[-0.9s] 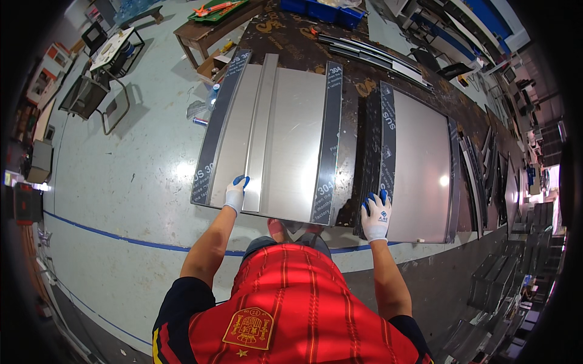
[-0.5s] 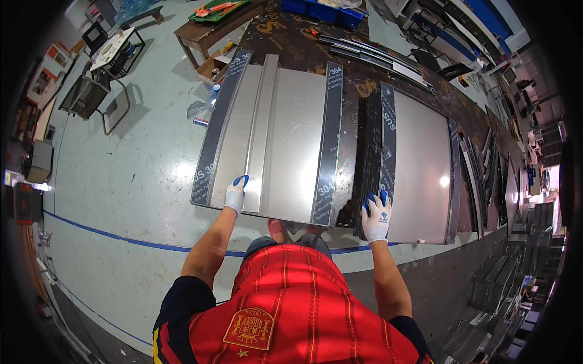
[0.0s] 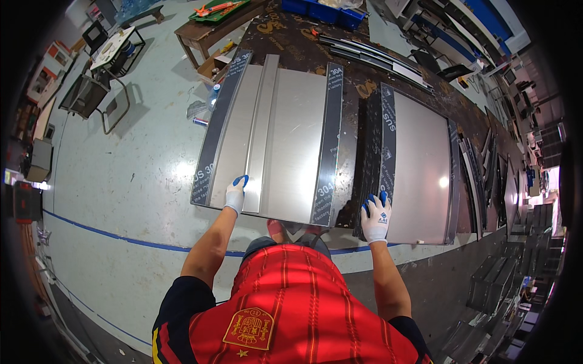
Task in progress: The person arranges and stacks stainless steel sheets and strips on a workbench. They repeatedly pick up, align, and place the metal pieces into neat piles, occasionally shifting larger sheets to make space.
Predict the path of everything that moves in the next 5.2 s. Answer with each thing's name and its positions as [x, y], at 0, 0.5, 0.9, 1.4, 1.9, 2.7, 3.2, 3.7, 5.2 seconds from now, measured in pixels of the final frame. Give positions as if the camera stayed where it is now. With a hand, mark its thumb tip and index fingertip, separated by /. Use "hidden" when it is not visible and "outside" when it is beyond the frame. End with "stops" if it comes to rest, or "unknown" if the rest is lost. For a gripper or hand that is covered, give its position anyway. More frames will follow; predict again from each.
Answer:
long steel strip with dark protective film: [261, 130] [261, 130] [261, 130] [259, 132] [260, 173] [213, 209] [214, 137] [229, 98] [251, 84]
left hand: [244, 177]/[248, 177] [241, 177]/[246, 178] [241, 177]/[245, 178] [243, 173]/[245, 175] [247, 229]/[253, 232] [139, 242]/[155, 241] [149, 172]/[149, 145] [192, 110]/[198, 89] [226, 90]/[237, 77]
right hand: [365, 209]/[369, 202] [365, 209]/[369, 202] [365, 208]/[369, 202] [365, 207]/[369, 200] [363, 206]/[368, 199] [253, 182]/[242, 179] [235, 138]/[229, 134] [228, 123]/[231, 122] [212, 165]/[238, 171]

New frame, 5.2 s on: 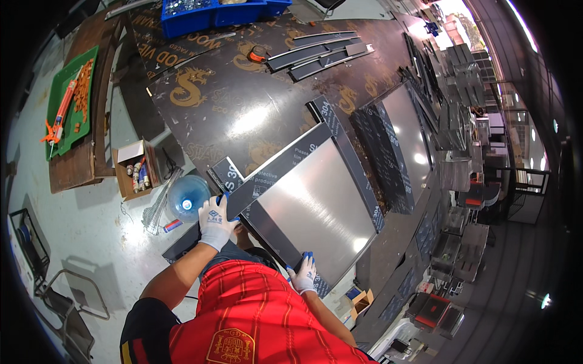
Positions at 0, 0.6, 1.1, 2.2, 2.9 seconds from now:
long steel strip with dark protective film: [251, 189] [251, 190] [252, 190] [247, 194] [236, 171]
left hand: [236, 221]/[224, 195] [235, 221]/[225, 196] [236, 221]/[226, 196] [237, 221]/[224, 195] [231, 263]/[226, 253]

